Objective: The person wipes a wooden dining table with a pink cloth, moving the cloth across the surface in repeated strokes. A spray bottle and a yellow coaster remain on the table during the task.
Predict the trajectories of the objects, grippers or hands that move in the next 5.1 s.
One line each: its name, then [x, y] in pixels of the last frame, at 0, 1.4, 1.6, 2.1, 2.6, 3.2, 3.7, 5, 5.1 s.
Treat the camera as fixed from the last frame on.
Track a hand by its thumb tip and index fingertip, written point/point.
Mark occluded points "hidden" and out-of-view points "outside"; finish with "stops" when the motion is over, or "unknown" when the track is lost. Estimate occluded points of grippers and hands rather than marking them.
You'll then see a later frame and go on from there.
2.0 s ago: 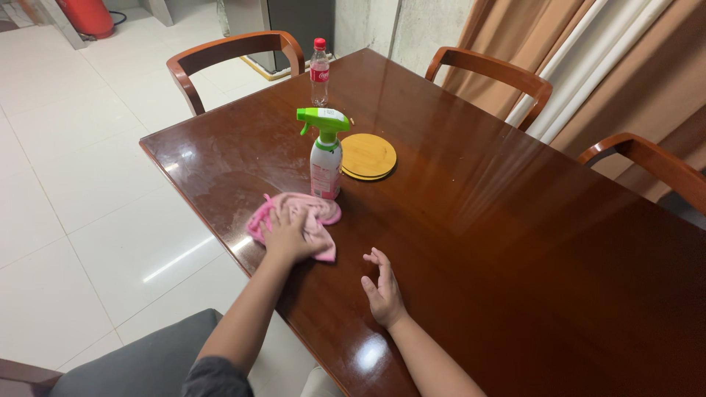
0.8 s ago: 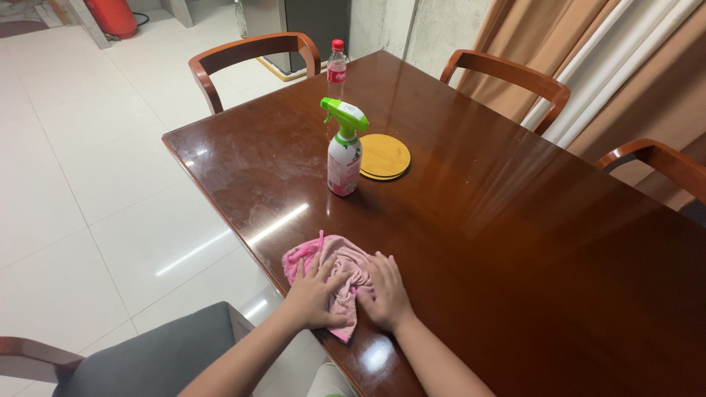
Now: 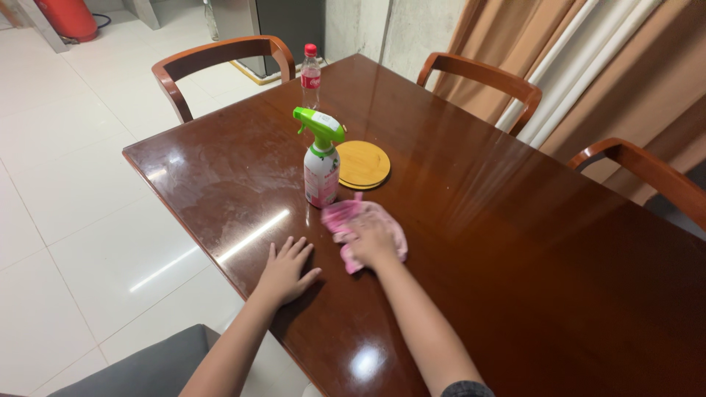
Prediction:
pink cloth: [366, 232] [420, 241] [375, 262] [354, 334] [504, 309] outside outside [438, 379] [437, 379]
left hand: [319, 272]/[310, 241] [327, 270]/[321, 249] [324, 261]/[316, 242] [330, 269]/[324, 251] [394, 345]/[395, 306] [416, 389]/[424, 358] outside outside/[432, 345] outside/[443, 355]
right hand: [348, 237]/[349, 220] [395, 240]/[402, 223] [347, 270]/[357, 245] [330, 360]/[327, 326] [473, 305]/[478, 288] outside outside [432, 394]/[438, 345] [460, 379]/[467, 340]

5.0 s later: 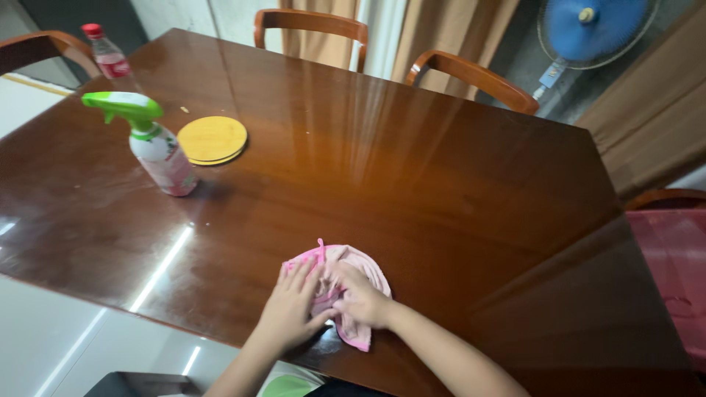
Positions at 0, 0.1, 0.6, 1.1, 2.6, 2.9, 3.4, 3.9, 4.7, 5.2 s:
pink cloth: [336, 289] [335, 290] [330, 287] [198, 273] outside outside [53, 194] [139, 232] [226, 262] [213, 278]
left hand: [334, 311]/[319, 264] [347, 318]/[330, 267] [364, 322]/[361, 281] [250, 301]/[231, 251] outside outside [96, 188]/[74, 174] [167, 242]/[160, 219] [239, 264]/[224, 228] [160, 246]/[137, 232]
right hand: [338, 304]/[332, 265] [355, 281]/[352, 250] [374, 258]/[371, 242] [277, 294]/[266, 279] [233, 299]/[232, 299] [232, 300]/[232, 299] [230, 303]/[221, 298] [233, 304]/[219, 277] [245, 255]/[234, 225] [207, 300]/[195, 289]

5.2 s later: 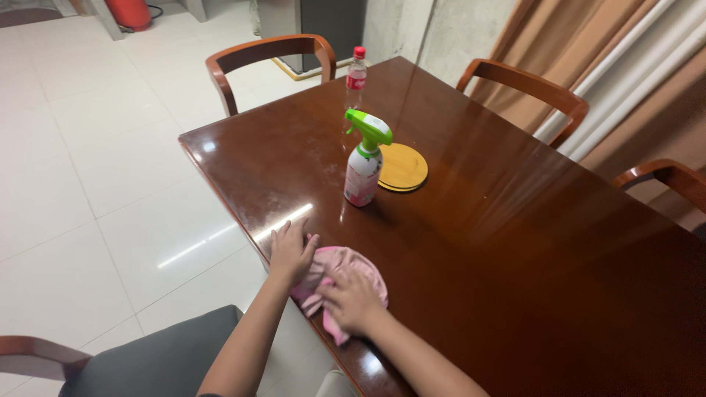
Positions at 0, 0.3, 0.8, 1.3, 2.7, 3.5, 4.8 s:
pink cloth: [341, 288] [462, 253] outside [509, 278] outside outside [533, 298]
left hand: [316, 239]/[305, 217] [341, 255]/[334, 234] [355, 282]/[346, 243] [342, 262]/[343, 248] [465, 361]/[473, 338] outside/[528, 381] [512, 392]/[512, 333]
right hand: [328, 305]/[322, 289] [451, 257]/[448, 248] [655, 365]/[688, 358] [482, 281]/[487, 262] outside/[657, 382] outside [514, 300]/[512, 283]

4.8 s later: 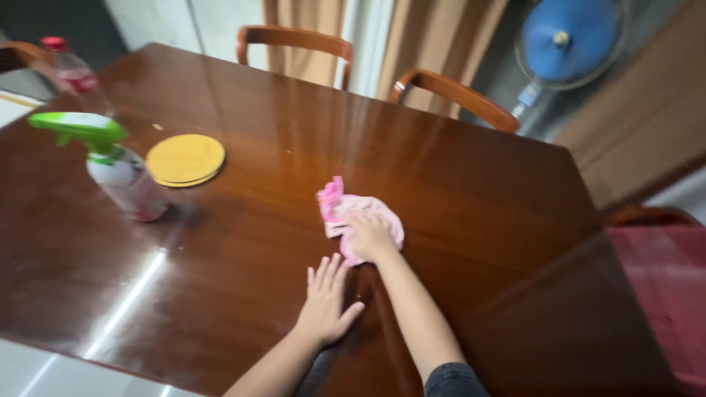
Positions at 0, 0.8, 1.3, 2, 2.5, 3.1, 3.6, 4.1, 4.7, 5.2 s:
pink cloth: [360, 222] [378, 235] [367, 258] [258, 312] [373, 234] [349, 262] [299, 301] [305, 274] [435, 240] [605, 322]
left hand: [362, 305]/[343, 260] [353, 305]/[355, 292] [291, 311]/[286, 315] [241, 311]/[220, 278] [272, 294]/[249, 260] [260, 289]/[255, 266] [266, 294]/[252, 264] [264, 295]/[250, 265] [269, 296]/[264, 273] [374, 305]/[371, 275]
right hand: [347, 231]/[341, 218] [368, 252]/[362, 238] [355, 278]/[349, 261] [254, 338]/[248, 326] [366, 246]/[364, 229] [323, 282]/[329, 253] [285, 339]/[273, 309] [291, 297]/[285, 272] [418, 255]/[428, 224] [580, 316]/[623, 306]

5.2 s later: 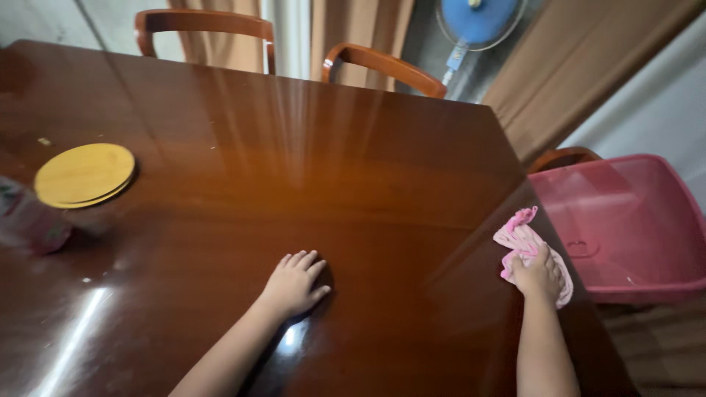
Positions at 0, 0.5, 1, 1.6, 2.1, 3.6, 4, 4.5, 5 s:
pink cloth: [534, 257] [545, 256] [425, 200] [339, 194] [291, 212] [190, 323] [181, 290] [188, 251] [208, 213]
left hand: [326, 289]/[320, 260] [355, 274]/[355, 252] [343, 265]/[330, 222] [301, 221]/[289, 194] [266, 228]/[259, 207] [201, 376]/[162, 346] [182, 332]/[148, 309] [149, 292]/[152, 266] [174, 244]/[174, 220]
right hand: [513, 256]/[546, 240] [523, 248]/[549, 240] [407, 207]/[412, 192] [324, 206]/[329, 184] [279, 231]/[277, 208] [204, 349]/[181, 334] [188, 313]/[170, 293] [185, 270]/[171, 251] [202, 225]/[197, 206]

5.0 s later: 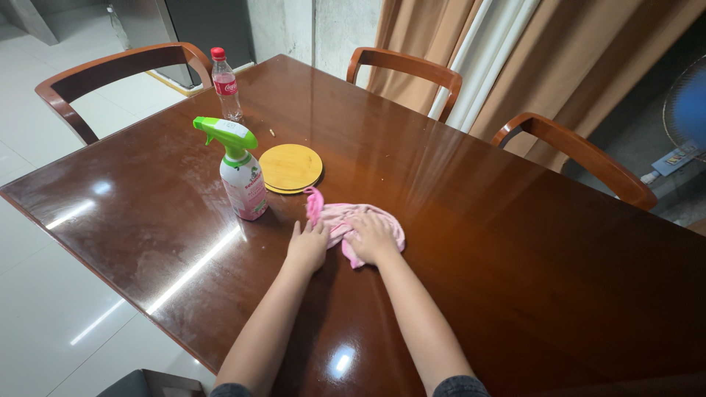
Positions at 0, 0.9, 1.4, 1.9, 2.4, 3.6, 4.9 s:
pink cloth: [355, 229] [486, 234] [613, 317] outside outside [506, 295] [311, 321]
left hand: [319, 244]/[326, 224] [322, 240]/[334, 223] [337, 242]/[343, 228] [439, 303]/[436, 264] [455, 321]/[451, 279] [418, 304]/[412, 274] [355, 364]/[348, 309]
right hand: [347, 238]/[348, 219] [471, 232]/[484, 222] [592, 307]/[613, 302] outside [674, 384]/[692, 378] [484, 307]/[495, 284] [386, 277]/[388, 263]

